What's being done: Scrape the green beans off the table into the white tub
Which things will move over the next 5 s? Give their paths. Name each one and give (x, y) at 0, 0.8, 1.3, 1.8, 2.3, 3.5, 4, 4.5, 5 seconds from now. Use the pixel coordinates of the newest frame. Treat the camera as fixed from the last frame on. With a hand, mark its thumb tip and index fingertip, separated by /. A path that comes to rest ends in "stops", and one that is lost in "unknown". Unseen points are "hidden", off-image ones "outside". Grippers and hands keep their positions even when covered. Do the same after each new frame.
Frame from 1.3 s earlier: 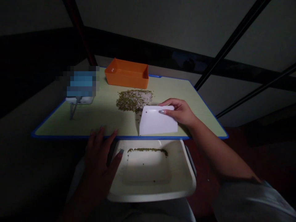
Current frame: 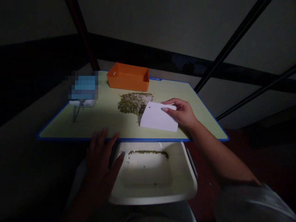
white plastic scraper: (159, 117) (158, 115) (157, 117) (156, 122) (158, 115) (151, 114) (156, 115) (154, 118) (152, 119)
right hand: (161, 110)/(162, 105) (161, 109)/(162, 104) (160, 110)/(160, 105) (158, 115)/(157, 111) (161, 109)/(161, 105) (150, 106)/(152, 103) (157, 107)/(157, 103) (155, 111)/(154, 107) (153, 111)/(153, 108)

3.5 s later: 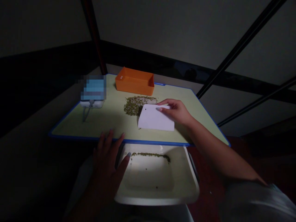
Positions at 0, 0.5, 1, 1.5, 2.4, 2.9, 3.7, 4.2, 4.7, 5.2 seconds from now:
white plastic scraper: (156, 117) (161, 118) (159, 121) (157, 122) (152, 126) (152, 127) (158, 117) (151, 137) (121, 139) (138, 129)
right hand: (156, 110)/(157, 107) (162, 111)/(162, 107) (161, 114)/(160, 110) (159, 114)/(158, 111) (153, 120)/(152, 115) (155, 121)/(154, 118) (163, 109)/(164, 107) (164, 148)/(162, 153) (113, 158)/(109, 138) (129, 144)/(127, 127)

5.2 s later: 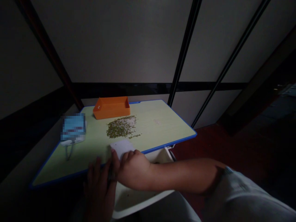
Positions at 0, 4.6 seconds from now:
white plastic scraper: (123, 149) (169, 109)
right hand: (118, 165)/(113, 151) (175, 107)/(173, 108)

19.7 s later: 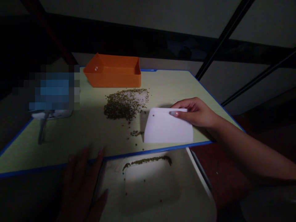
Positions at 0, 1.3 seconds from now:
white plastic scraper: (168, 125) (174, 117)
right hand: (169, 117)/(168, 117) (175, 106)/(166, 103)

